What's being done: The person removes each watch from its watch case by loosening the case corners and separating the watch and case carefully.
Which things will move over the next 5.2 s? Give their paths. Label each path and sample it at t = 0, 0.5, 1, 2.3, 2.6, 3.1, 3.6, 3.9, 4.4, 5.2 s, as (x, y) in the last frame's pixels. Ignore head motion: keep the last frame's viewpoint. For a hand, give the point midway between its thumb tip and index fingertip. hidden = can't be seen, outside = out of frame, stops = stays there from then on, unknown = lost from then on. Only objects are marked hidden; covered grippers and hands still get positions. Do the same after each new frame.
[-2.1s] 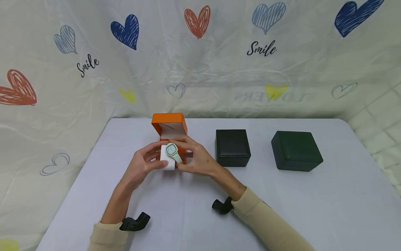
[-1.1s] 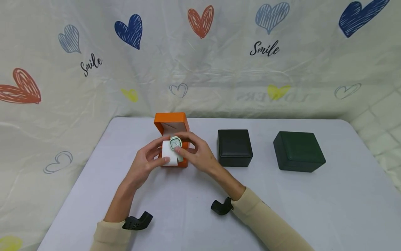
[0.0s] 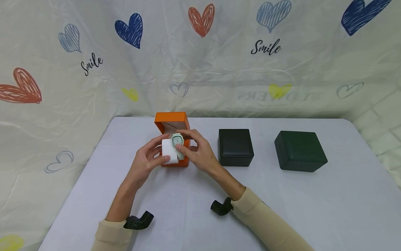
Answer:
pale green wristwatch: (179, 144) (180, 143) (179, 143) (176, 148) (175, 148) (174, 151) (172, 153) (171, 154) stops
white watch cushion: (169, 151) (167, 152) (167, 154) (162, 161) (162, 162) (161, 166) (159, 168) (157, 170) stops
left hand: (174, 146) (173, 146) (171, 148) (178, 151) (177, 151) (175, 154) (174, 155) (172, 157) (172, 157) (172, 160)
right hand: (182, 140) (183, 139) (183, 140) (180, 145) (182, 145) (181, 149) (180, 150) (179, 153) (179, 154) (179, 156)

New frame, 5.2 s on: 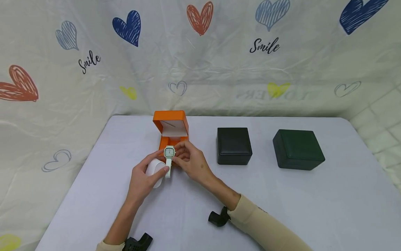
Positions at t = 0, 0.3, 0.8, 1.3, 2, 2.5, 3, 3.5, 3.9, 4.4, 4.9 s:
pale green wristwatch: (169, 155) (168, 159) (168, 160) (167, 164) (166, 169) (167, 172) (166, 175) (166, 178) stops
white watch cushion: (155, 172) (155, 174) (154, 177) (153, 181) (151, 185) (152, 188) (152, 190) (152, 190) (152, 190) (151, 189) (149, 181)
left hand: (171, 159) (171, 161) (171, 165) (169, 169) (168, 173) (169, 177) (170, 179) (169, 180) (169, 179) (167, 176) (162, 166)
right hand: (178, 155) (177, 157) (177, 160) (176, 163) (175, 169) (176, 172) (176, 176) stops

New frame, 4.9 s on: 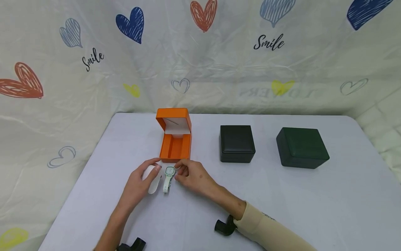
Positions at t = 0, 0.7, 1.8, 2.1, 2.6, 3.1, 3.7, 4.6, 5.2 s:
white watch cushion: (152, 178) (156, 170) (162, 164) (164, 160) (167, 153) (168, 150) (168, 147) (170, 146) (171, 145)
left hand: (165, 163) (161, 156) (167, 151) (168, 150) (166, 151) (169, 150) (170, 147) (171, 144) (172, 144)
right hand: (180, 175) (173, 170) (174, 166) (176, 163) (179, 156) (179, 153) (180, 149) stops

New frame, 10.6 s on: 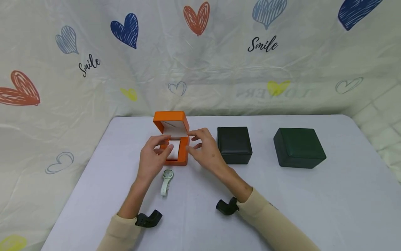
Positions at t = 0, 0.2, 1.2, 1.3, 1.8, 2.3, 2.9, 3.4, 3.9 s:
left hand: (177, 141) (182, 142) (204, 149) (206, 149) (212, 151) (217, 152) (222, 152) (224, 152) (227, 151)
right hand: (191, 141) (197, 138) (226, 132) (228, 132) (238, 132) (246, 134) (248, 139) (248, 141) (250, 142)

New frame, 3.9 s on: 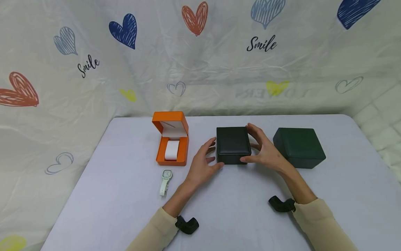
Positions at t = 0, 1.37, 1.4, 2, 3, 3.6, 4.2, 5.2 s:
right hand: (250, 142) (249, 142) (249, 142) (251, 138) (251, 130) (251, 130) (252, 126) (252, 124)

